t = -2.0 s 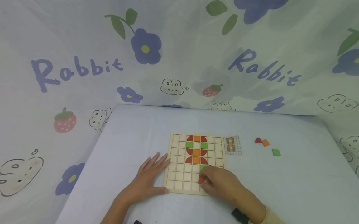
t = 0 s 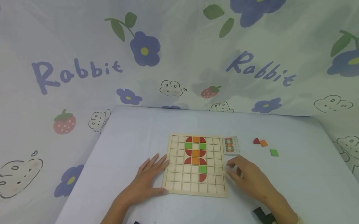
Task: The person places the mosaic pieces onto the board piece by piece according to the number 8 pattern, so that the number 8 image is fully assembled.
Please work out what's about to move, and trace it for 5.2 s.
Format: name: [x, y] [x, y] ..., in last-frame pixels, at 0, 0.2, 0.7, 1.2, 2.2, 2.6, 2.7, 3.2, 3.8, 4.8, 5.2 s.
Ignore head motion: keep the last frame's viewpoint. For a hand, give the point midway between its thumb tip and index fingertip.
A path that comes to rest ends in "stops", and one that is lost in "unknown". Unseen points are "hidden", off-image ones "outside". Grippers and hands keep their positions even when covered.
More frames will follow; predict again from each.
orange square mosaic piece: [264, 143] [264, 143] [264, 143] [264, 143] [263, 142] [262, 143] [262, 144] [261, 149] [237, 154] [197, 178] [195, 177]
right hand: [222, 171] [231, 166] [250, 151] [265, 147] [262, 146] [261, 147] [261, 148] [260, 153] [235, 158] [195, 181] [192, 181]

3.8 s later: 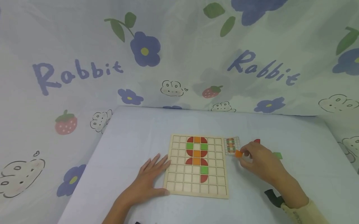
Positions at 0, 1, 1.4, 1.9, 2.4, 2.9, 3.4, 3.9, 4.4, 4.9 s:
orange square mosaic piece: [239, 154] [198, 179] stops
right hand: [237, 159] [196, 182] [193, 181] [193, 182] [194, 179] [207, 171] [240, 145] [258, 142] [256, 143] [255, 144]

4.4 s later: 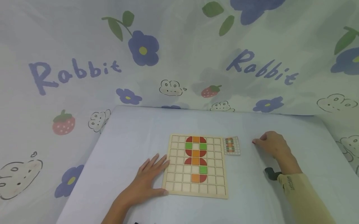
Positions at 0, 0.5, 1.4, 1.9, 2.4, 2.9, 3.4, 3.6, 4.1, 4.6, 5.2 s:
red quarter-circle mosaic piece: [254, 142] [254, 139] [253, 136] [250, 138] [222, 156] [190, 173] [187, 177] stops
right hand: [255, 143] [254, 144] [252, 140] [250, 141] [222, 157] [190, 174] [185, 177] [180, 178] [181, 179] [183, 178] [185, 178]

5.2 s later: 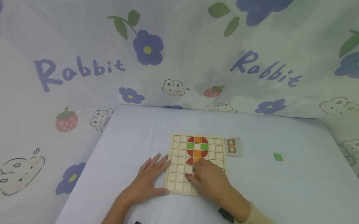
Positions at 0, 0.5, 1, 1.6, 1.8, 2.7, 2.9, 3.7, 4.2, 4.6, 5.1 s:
green square mosaic piece: [278, 157] [278, 157] [278, 157] [277, 156] [275, 156] [273, 158] [269, 159] [237, 165] [203, 168] [191, 169] [190, 169]
right hand: [187, 178] [218, 167] [269, 158] [276, 159] [276, 159] [272, 163] [269, 163] [235, 170] [200, 172] [191, 172] [188, 172]

